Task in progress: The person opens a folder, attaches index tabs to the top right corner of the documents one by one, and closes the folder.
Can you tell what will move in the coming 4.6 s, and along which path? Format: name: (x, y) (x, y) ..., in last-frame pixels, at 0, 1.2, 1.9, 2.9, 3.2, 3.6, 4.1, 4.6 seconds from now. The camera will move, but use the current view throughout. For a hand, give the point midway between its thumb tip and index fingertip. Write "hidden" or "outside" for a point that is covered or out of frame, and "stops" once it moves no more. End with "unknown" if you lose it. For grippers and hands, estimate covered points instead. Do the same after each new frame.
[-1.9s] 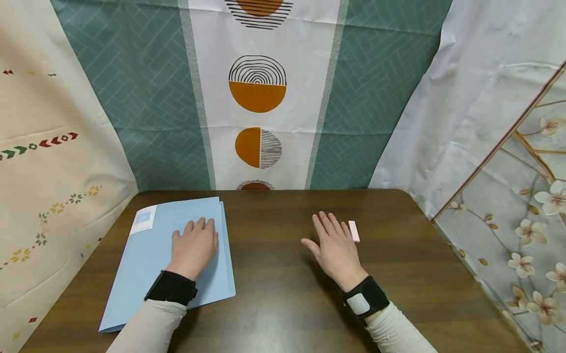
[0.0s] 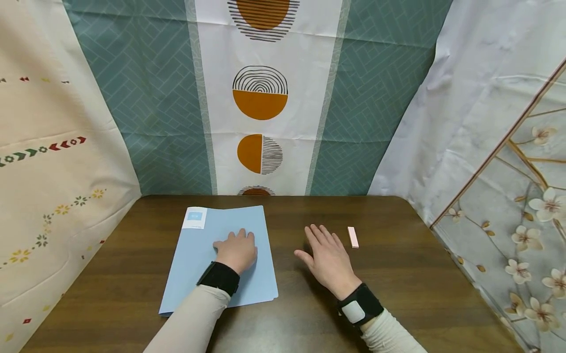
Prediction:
light blue folder: (217, 255) (246, 252) (257, 252) (274, 250) (282, 250) stops
left hand: (250, 245) (276, 244) (245, 246) (250, 254) (257, 254) (266, 261) (285, 288) (285, 290)
right hand: (299, 242) (288, 269) (290, 268) (307, 268) (311, 264) stops

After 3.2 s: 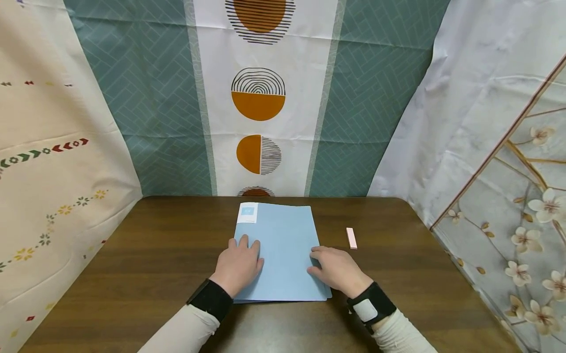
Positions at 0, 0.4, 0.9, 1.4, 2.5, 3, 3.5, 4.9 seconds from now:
light blue folder: (279, 250) (278, 250) (278, 250) (276, 250) (274, 238) (274, 236) (269, 241) (235, 237)
left hand: (255, 254) (263, 261) (282, 289) (282, 291) (275, 271) (262, 254) (242, 241) (195, 248)

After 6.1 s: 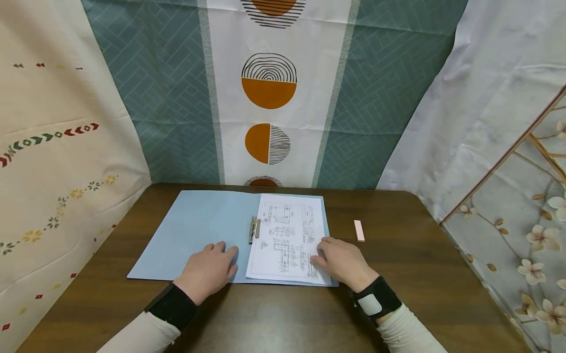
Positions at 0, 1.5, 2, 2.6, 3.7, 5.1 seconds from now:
left hand: (231, 262) (241, 245) (257, 240) (254, 242) stops
right hand: (314, 259) (318, 260) (318, 259) (318, 259) (347, 234) (360, 235)

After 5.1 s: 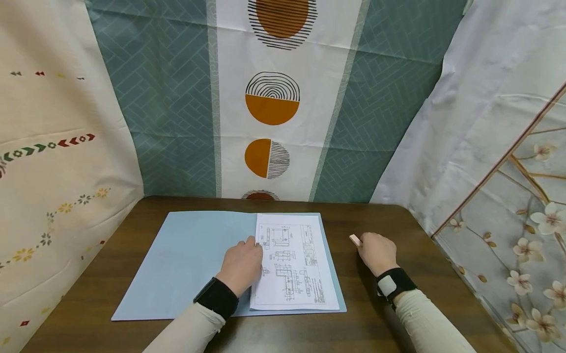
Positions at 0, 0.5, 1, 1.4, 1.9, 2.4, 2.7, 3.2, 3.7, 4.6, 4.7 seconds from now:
pink pad of index tabs: (356, 240) (348, 238) (326, 231) (309, 235) (296, 241) (288, 246) stops
left hand: (255, 259) (256, 259) (259, 255) (263, 250) (278, 245) (283, 250) stops
right hand: (360, 248) (353, 243) (331, 238) (314, 242) (299, 245) (291, 250) (290, 251) (292, 248) stops

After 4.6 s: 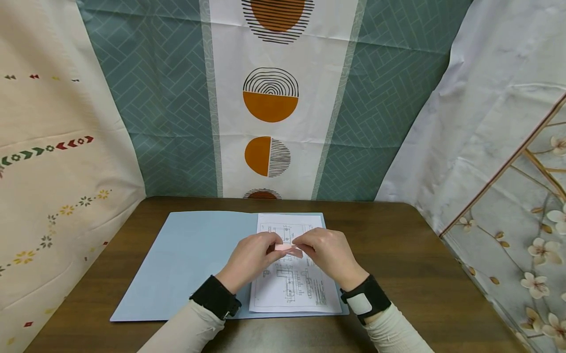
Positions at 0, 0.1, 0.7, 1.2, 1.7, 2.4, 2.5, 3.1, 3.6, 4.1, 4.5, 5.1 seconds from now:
pink pad of index tabs: (287, 249) (288, 249) (289, 252) (289, 252) (290, 254) (290, 255) (290, 255) (287, 255) (284, 267) (287, 288) (292, 305) (293, 329)
single pink index tab: hidden hidden (287, 247) (288, 248) (289, 248) (290, 246) (290, 246) (294, 240) (301, 236) stops
left hand: (281, 255) (281, 255) (282, 257) (281, 258) (282, 259) (281, 259) (281, 259) (278, 259) (276, 272) (279, 292) (283, 309) (283, 334)
right hand: (293, 247) (293, 247) (292, 246) (293, 250) (294, 248) (294, 247) (295, 246) (298, 242) (302, 238) stops

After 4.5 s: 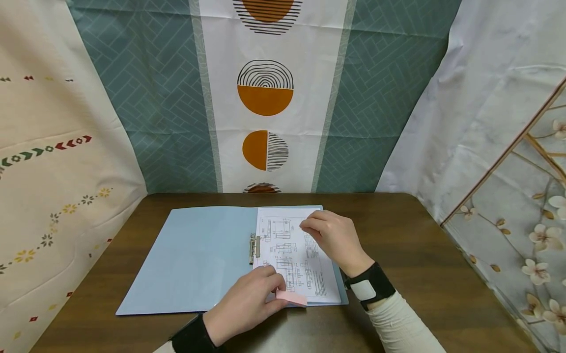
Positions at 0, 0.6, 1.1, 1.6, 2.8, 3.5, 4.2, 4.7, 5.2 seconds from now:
pink pad of index tabs: (291, 297) (292, 320) (291, 324) stops
single pink index tab: (301, 228) (301, 228) (301, 228) (302, 228) (302, 229) (303, 229) (312, 224) (321, 215) (319, 211)
left hand: (281, 302) (281, 325) (278, 330) (279, 330) (268, 258) (267, 261) (264, 264) stops
right hand: (300, 229) (301, 229) (301, 229) (301, 229) (302, 230) (303, 230) (314, 227) (322, 215) (322, 211)

